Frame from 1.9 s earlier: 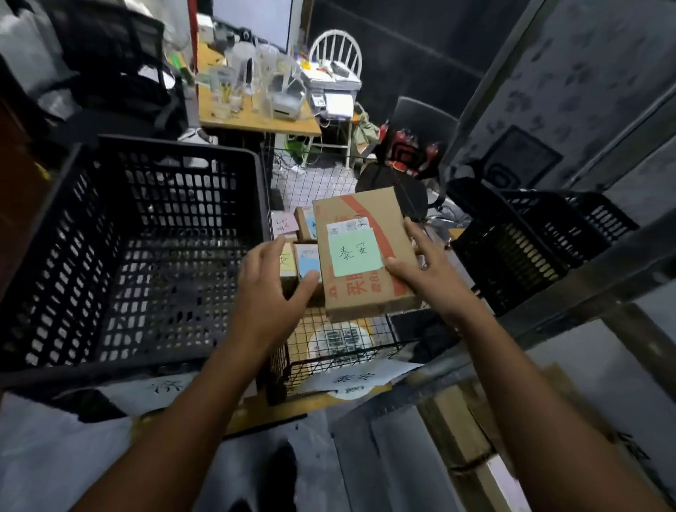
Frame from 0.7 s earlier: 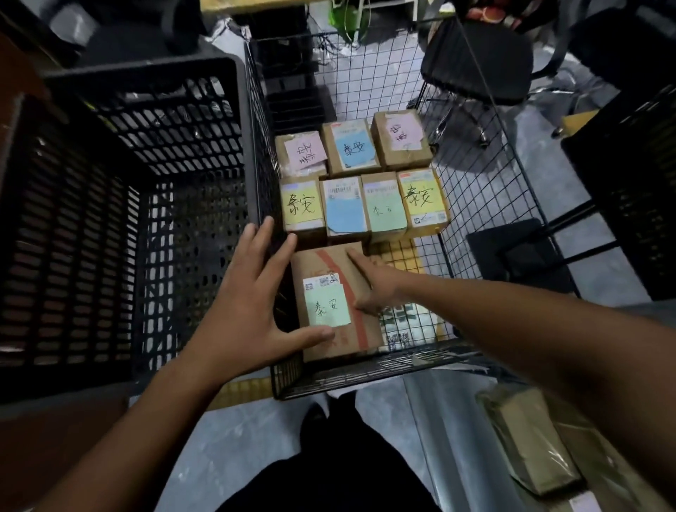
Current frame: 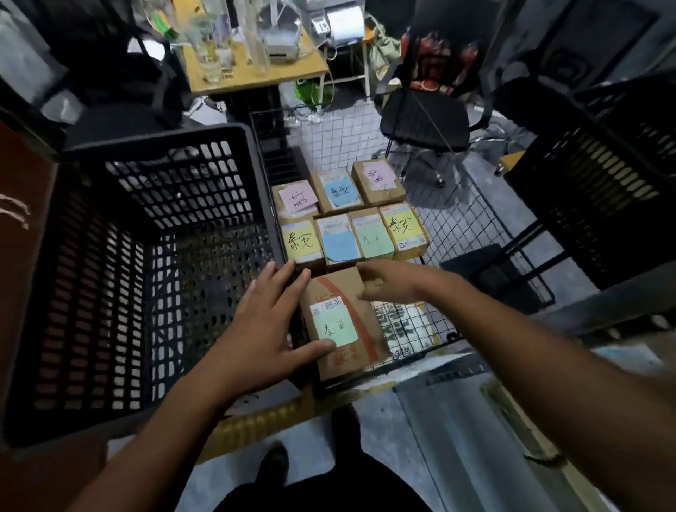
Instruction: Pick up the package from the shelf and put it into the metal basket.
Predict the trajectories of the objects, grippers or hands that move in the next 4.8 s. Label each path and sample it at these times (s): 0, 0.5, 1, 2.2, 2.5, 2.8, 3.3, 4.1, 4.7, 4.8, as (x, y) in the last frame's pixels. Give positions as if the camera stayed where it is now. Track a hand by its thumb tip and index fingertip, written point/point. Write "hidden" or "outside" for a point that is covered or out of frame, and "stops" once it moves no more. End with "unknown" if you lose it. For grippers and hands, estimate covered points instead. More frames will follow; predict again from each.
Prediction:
left hand: (333, 343)/(309, 264) (360, 418)/(360, 315) outside unknown
right hand: (355, 295)/(354, 261) (425, 423)/(463, 368) unknown

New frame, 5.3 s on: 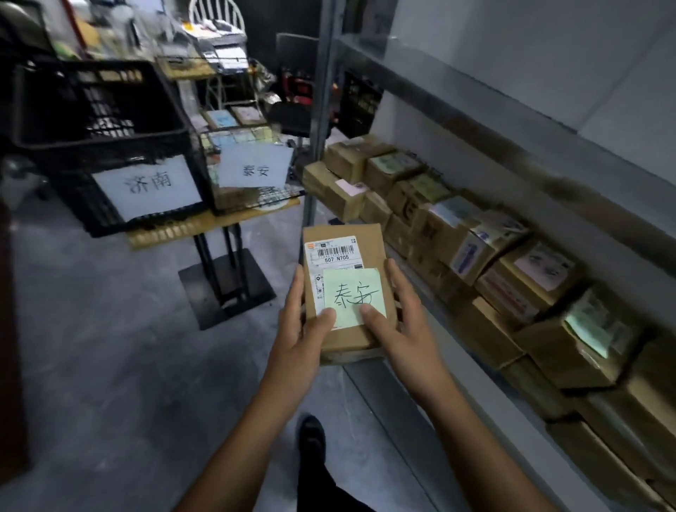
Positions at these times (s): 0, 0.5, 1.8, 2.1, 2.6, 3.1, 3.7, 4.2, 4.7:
cardboard box with barcode label and offset green note: (346, 288) (289, 179) (243, 91) (258, 133) (261, 154) (265, 161) (263, 164) (262, 152) (262, 152)
left hand: (330, 309)/(300, 263) (279, 191)/(249, 163) (206, 84)/(194, 79) (221, 105)/(208, 98) (219, 111)/(209, 119) (219, 112)/(209, 120) (219, 115)/(210, 122) (223, 110)/(216, 116) (235, 112)/(236, 103)
right hand: (362, 305)/(392, 257) (304, 183)/(321, 150) (248, 77)/(251, 66) (255, 117)/(262, 111) (260, 154)/(261, 140) (270, 164)/(270, 141) (268, 164)/(266, 143) (260, 145)/(256, 127) (260, 118)/(279, 107)

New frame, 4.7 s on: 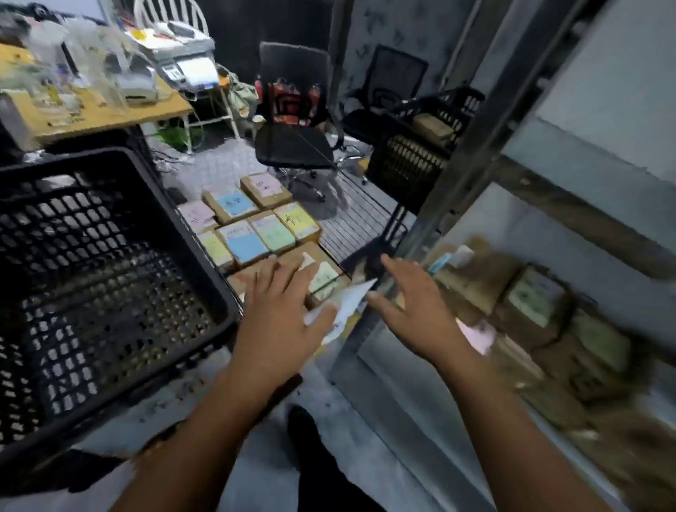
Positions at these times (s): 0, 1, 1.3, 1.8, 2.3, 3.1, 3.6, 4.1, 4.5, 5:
left hand: (334, 300)/(318, 264) outside unknown
right hand: (368, 291)/(383, 254) outside unknown

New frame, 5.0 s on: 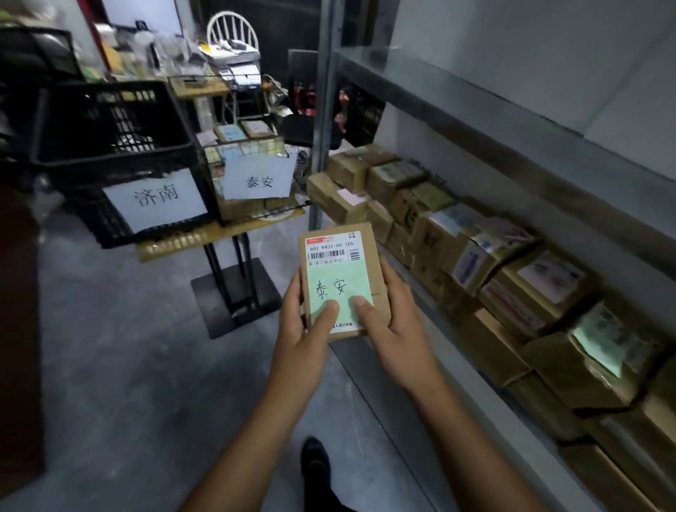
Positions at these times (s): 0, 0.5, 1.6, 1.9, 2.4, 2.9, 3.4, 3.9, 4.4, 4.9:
small cardboard box with red-marked label and green note: (343, 281) (276, 180) (227, 89) (217, 89) (198, 116) (198, 119) stops
left hand: (334, 302)/(308, 266) (270, 191)/(242, 168) (193, 87)/(184, 84) (208, 102)/(186, 92) (217, 109)/(186, 92) (220, 118)/(189, 98) (218, 105)/(208, 98) (271, 119)/(284, 114) (338, 145)/(336, 140) (362, 173)/(355, 153)
right hand: (359, 295)/(375, 250) (287, 184)/(299, 150) (232, 84)/(242, 66) (220, 81)/(228, 75) (201, 110)/(209, 107) (200, 122)/(212, 112) (227, 97)/(237, 93) (318, 138)/(341, 137) (355, 169)/(380, 162) (368, 171)/(386, 166)

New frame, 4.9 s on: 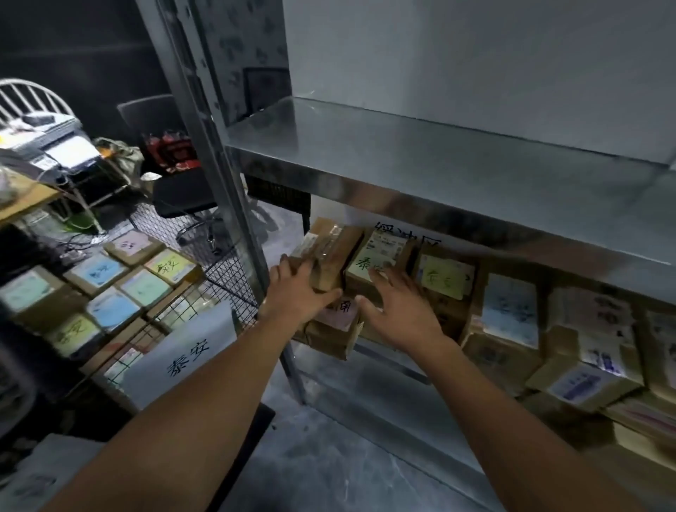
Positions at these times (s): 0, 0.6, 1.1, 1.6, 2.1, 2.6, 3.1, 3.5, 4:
taped cardboard box with blue note: (325, 253) (290, 300) (253, 387) (243, 420) (220, 324) (169, 308) (125, 300) (51, 280) outside
left hand: (342, 289)/(310, 255) (298, 343)/(249, 302) (208, 483)/(198, 436) outside/(206, 475) (166, 389)/(158, 346) (125, 354)/(120, 333) (85, 346)/(71, 317) (15, 332)/outside outside
right hand: (360, 293)/(371, 265) (333, 322)/(347, 300) (277, 462)/(273, 414) outside/(293, 408) (216, 387)/(259, 305) (227, 299)/(217, 281) (104, 330)/(75, 290) (35, 330)/outside outside

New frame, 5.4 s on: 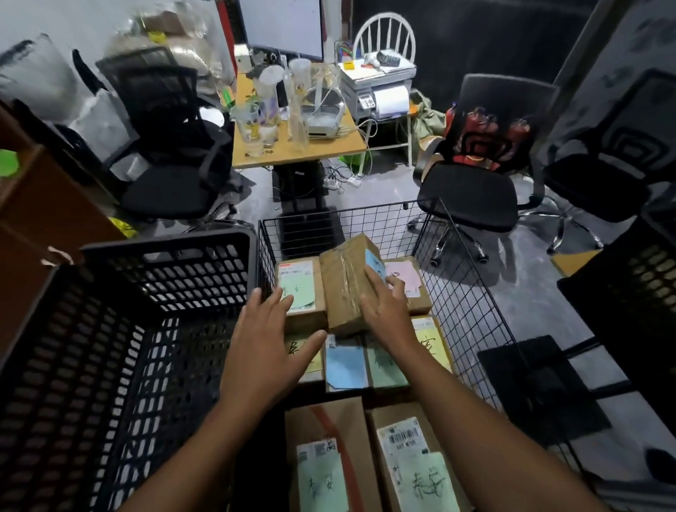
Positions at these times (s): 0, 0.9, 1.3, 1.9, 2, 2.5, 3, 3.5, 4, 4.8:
small cardboard box with yellow-marked label and green note: outside outside outside outside outside outside outside outside outside (408, 361)
left hand: (323, 330)/(290, 289) (326, 368)/(310, 323) outside/(336, 416) outside outside unknown
right hand: (364, 292)/(367, 268) (372, 335)/(385, 294) (417, 504)/(463, 453) outside unknown

